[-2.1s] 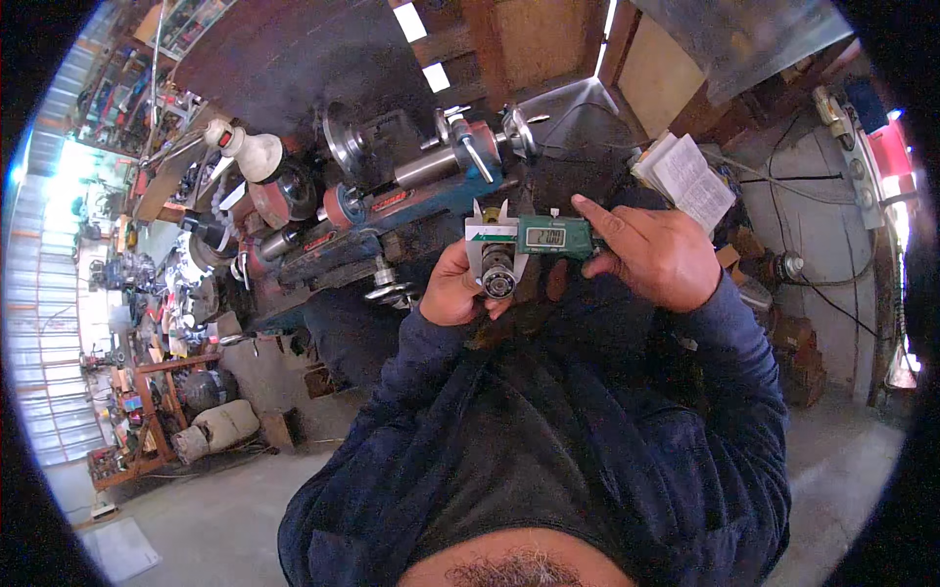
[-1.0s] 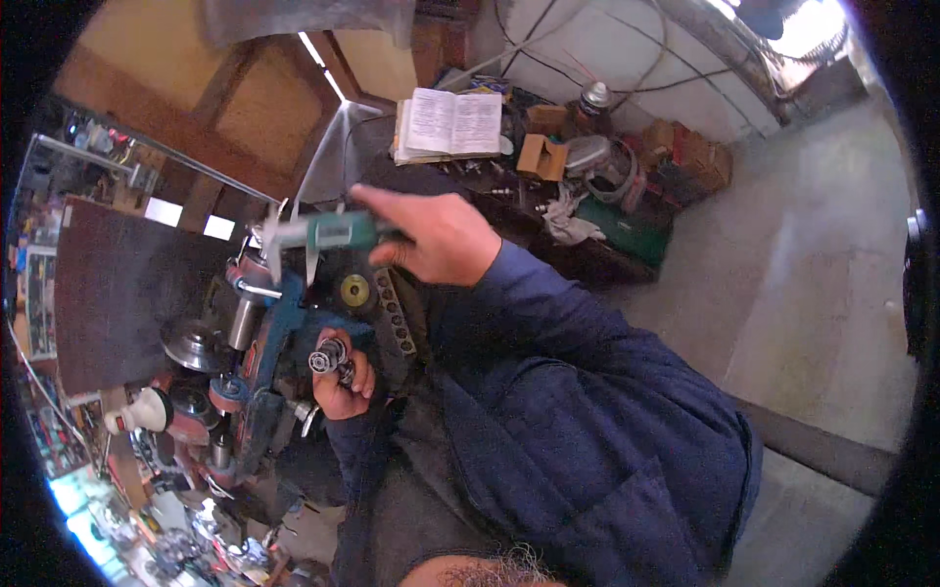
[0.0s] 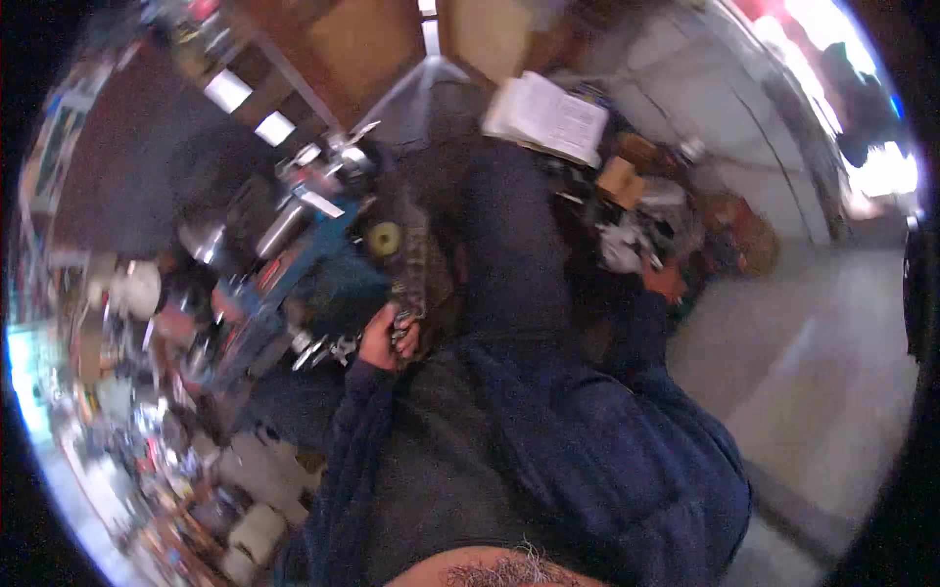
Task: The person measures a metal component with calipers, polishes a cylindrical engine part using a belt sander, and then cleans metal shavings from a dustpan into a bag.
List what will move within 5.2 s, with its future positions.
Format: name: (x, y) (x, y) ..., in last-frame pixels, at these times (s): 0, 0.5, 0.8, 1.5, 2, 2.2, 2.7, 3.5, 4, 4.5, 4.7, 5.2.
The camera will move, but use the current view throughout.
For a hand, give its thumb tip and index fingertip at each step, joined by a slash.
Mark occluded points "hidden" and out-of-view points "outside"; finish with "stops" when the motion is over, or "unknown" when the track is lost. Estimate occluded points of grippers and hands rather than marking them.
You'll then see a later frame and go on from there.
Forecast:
small steel camshaft: (401, 326) (373, 288) (364, 294) (602, 45) (451, 56) (398, 68) (301, 105) (379, 150) (393, 158) (309, 304) (302, 311) (349, 373)
small steel camshaft: (390, 330) (388, 332) (387, 340) (302, 386) hidden hidden hidden (202, 468) (230, 449) (290, 411) (330, 390) hidden
grinder swing carriage with red housings: (235, 299) (235, 299) (235, 299) (235, 299) (243, 288) (246, 283) (253, 273) (288, 303) (300, 291) (265, 333) stops
left hand: (390, 302)/(407, 309) (358, 299)/(391, 281) (359, 313)/(380, 291) (268, 365)/(268, 350) (236, 396)/(237, 395) (211, 382)/(202, 388) (191, 312)/(175, 318) (190, 457)/(198, 475) (185, 421)/(182, 438) (261, 426)/(272, 379) (269, 415)/(293, 352) (312, 398)/(332, 339)
right hand: (645, 251)/(667, 259) (631, 188)/(654, 184) (376, 277)/(365, 251) (582, 26)/(589, 7) (671, 10)/(681, 4) (607, 16)/(621, 11) (292, 125)/(302, 120) (351, 155)/(366, 147) (365, 163)/(378, 152) (301, 314)/(301, 300) (304, 335)/(296, 313) (363, 386)/(320, 350)

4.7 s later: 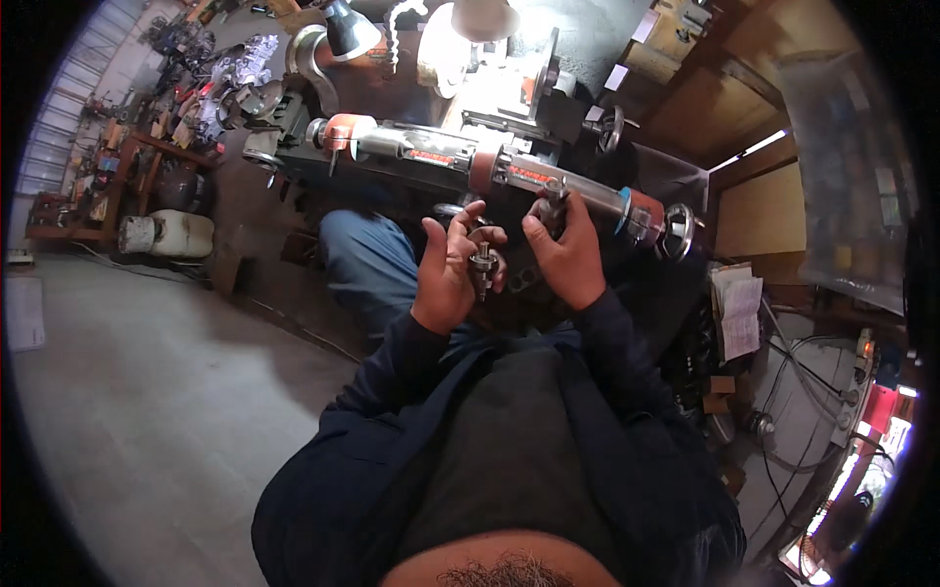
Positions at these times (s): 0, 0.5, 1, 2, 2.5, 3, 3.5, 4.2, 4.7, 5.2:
small steel camshaft: (552, 204) (527, 282) (553, 287) (546, 277) (513, 237) (505, 232) (487, 227) (451, 241) (481, 256) (472, 259)
small steel camshaft: (483, 267) hidden hidden hidden (515, 289) (512, 275) (510, 260) (549, 249) (542, 249) (529, 259)
left hand: (417, 216)/(487, 207) (484, 259)/(536, 245) (532, 287)/(541, 258) (527, 279)/(534, 258) (479, 241)/(520, 238) (466, 233)/(504, 224) (458, 229)/(490, 218) (423, 234)/(444, 219) (522, 258)/(521, 245) (516, 263)/(512, 249)
right hand: (530, 216)/(543, 196) (522, 302)/(546, 245) (552, 314)/(587, 253) (557, 305)/(595, 246) (539, 304)/(546, 276) (546, 277)/(561, 233) (502, 284)/(517, 229) (573, 256)/(553, 222) (560, 260)/(556, 228) (539, 277)/(546, 247)

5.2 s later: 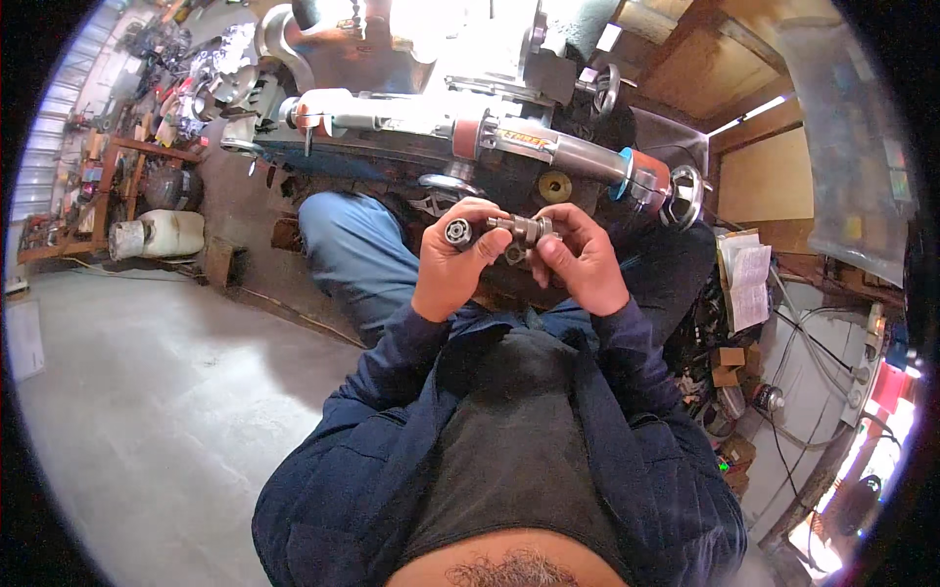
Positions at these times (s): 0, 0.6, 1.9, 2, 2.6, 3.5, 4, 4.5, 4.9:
small steel camshaft: (460, 232) (492, 213) (531, 178) (531, 176) (528, 172) (519, 180) (538, 175) (631, 243) (607, 237)
small steel camshaft: (523, 229) (539, 146) hidden hidden (646, 201) (643, 205) (657, 210) hidden hidden
left hand: (508, 234)/(504, 219) (499, 168)/(510, 179) (528, 138)/(541, 142) (528, 139)/(542, 143) (506, 134)/(534, 143) (499, 142)/(519, 154) (547, 163)/(555, 168) (618, 234)/(620, 230) (601, 224)/(612, 222)
right hand: (535, 249)/(542, 215) (544, 161)/(549, 133) (625, 205)/(660, 150) (626, 208)/(659, 151) (628, 209)/(666, 161) (625, 210)/(662, 174) (636, 212)/(674, 171) (648, 194)/(657, 172) (639, 198)/(658, 169)

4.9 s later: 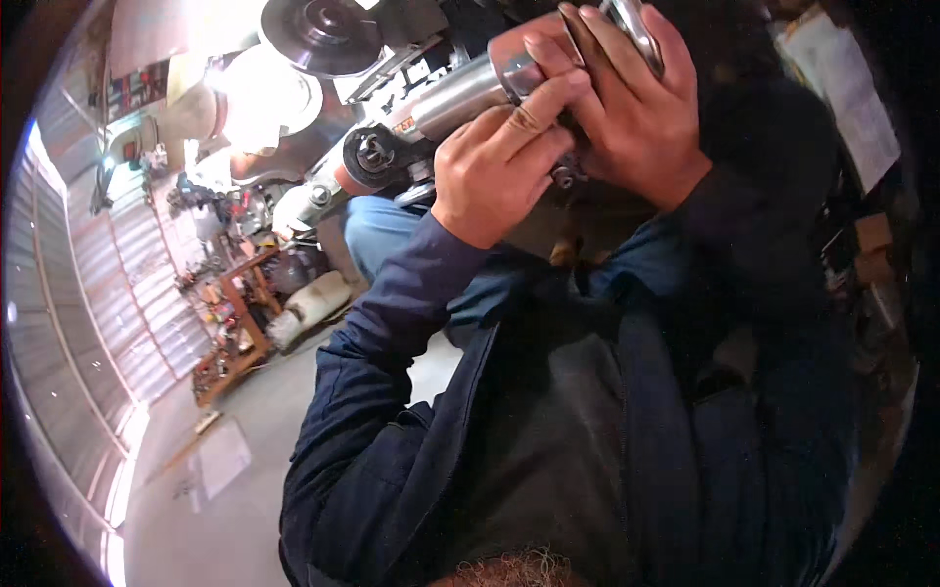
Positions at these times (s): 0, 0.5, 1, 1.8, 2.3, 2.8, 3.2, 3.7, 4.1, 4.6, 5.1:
small steel camshaft: (564, 172) (562, 161) (475, 166) (477, 161) (470, 159) (478, 162) (471, 159) (476, 160) (486, 164) hidden hidden
small steel camshaft: hidden hidden (411, 146) (430, 120) (424, 120) (424, 117) (426, 117) (428, 116) (433, 108) (434, 113) (429, 118)
left hand: (547, 157)/(555, 148) (580, 162)/(569, 146) (434, 131)/(458, 115) (414, 119)/(440, 91) (404, 121)/(428, 91) (408, 118)/(434, 87) (407, 120)/(427, 92) (407, 121)/(428, 90) (441, 119)/(444, 101) (413, 148)/(365, 156) (409, 166)/(357, 155)
right hand: (560, 91)/(541, 33) (596, 109)/(544, 33) (474, 111)/(414, 85) (497, 89)/(467, 64) (496, 88)/(463, 66) (493, 86)/(461, 65) (486, 89)/(463, 65) (482, 94)/(474, 72) (486, 102)/(470, 77) (491, 99)/(470, 72) (488, 103)/(470, 80)

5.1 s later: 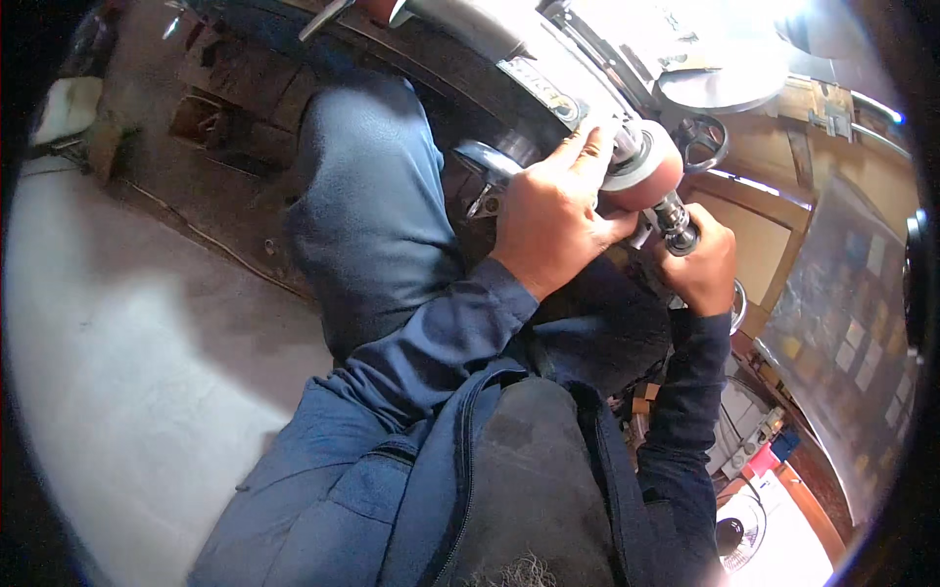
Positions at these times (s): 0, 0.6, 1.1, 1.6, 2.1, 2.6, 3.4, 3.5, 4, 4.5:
small steel camshaft: hidden hidden hidden (555, 175) (555, 182) (552, 175) (521, 170) (516, 148) (534, 146) (607, 215)
left hand: (626, 210)/(604, 116) (622, 210)/(606, 127) (616, 200)/(594, 123) (610, 182)/(588, 114) (613, 189)/(593, 119) (603, 201)/(582, 114) (502, 53)/(519, 60) (486, 38)/(504, 44) (515, 44)/(524, 47) (486, 131)/(607, 102)
right hand: (667, 240)/(676, 217) (668, 241)/(675, 222) (663, 235)/(677, 211) (693, 283)/(740, 261) (665, 312)/(658, 309) (668, 316)/(685, 307) (650, 319)/(684, 316) (635, 329)/(667, 327) (612, 338)/(628, 326) (589, 236)/(611, 190)

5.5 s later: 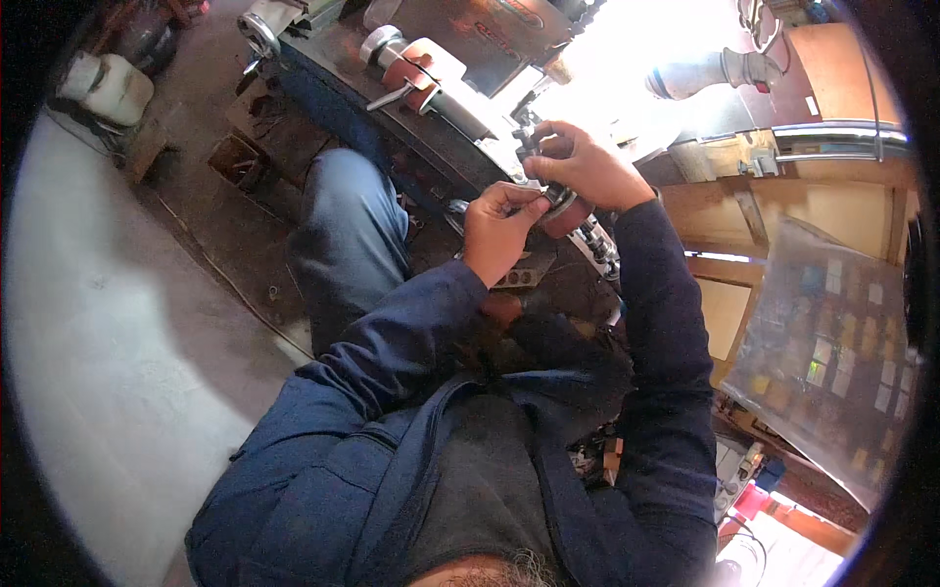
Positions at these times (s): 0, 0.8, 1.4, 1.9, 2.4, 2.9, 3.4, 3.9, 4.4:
small steel camshaft: (532, 151) (537, 166) (541, 169) (522, 155) (537, 162) (544, 171) (542, 175) (543, 168) (537, 167)
left hand: (543, 205)/(538, 197) (388, 74)/(389, 84) (333, 18)/(375, 37) (309, 18)/(354, 39) (316, 15)/(376, 44) (329, 23)/(396, 46) (332, 12)/(388, 31) (366, 8)/(401, 18) (392, 23)/(400, 25)
right hand: (528, 164)/(537, 136) (524, 177)/(530, 155) (519, 180)/(524, 157) (501, 168)/(508, 142) (512, 174)/(518, 153) (526, 181)/(536, 158) (532, 181)/(534, 162) (521, 177)/(532, 158) (522, 174)/(521, 155)

